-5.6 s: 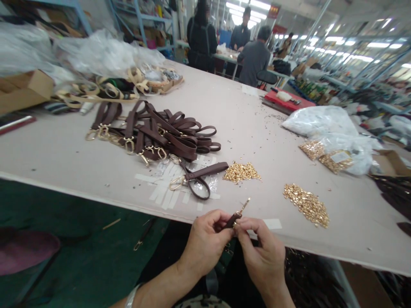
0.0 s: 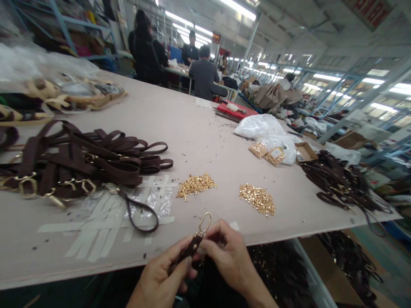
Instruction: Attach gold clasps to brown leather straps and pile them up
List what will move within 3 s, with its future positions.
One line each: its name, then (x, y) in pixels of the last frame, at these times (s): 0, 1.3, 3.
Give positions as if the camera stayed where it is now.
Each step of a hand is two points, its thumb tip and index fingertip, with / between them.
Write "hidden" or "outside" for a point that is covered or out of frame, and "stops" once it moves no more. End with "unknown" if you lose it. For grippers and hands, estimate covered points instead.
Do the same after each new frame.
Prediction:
brown leather strap with gold clasp: (193, 246) (176, 246) hidden
left hand: (192, 255)/(194, 237) (184, 253)/(184, 249) (136, 201)/(135, 198)
right hand: (208, 236)/(211, 236) (187, 251)/(182, 259) (237, 244)/(232, 231)

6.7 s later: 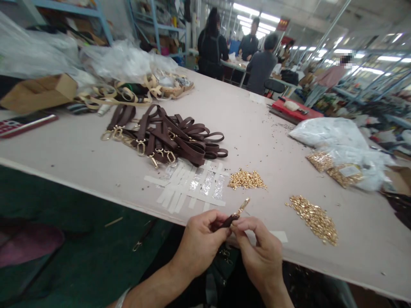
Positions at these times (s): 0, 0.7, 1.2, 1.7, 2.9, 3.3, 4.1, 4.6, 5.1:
brown leather strap with gold clasp: hidden hidden hidden hidden (146, 175) (222, 224) (229, 235) (233, 228) (232, 223)
pile of brown leather straps: (168, 137) (168, 137) (179, 142) (177, 144) (187, 146) stops
left hand: (233, 229)/(237, 226) (227, 233)/(233, 231) (122, 127)/(114, 117) (149, 143)/(153, 145) (147, 129)/(158, 135) (227, 232)/(228, 218) (232, 243)/(241, 234) (239, 234)/(234, 220) (236, 231)/(241, 220)

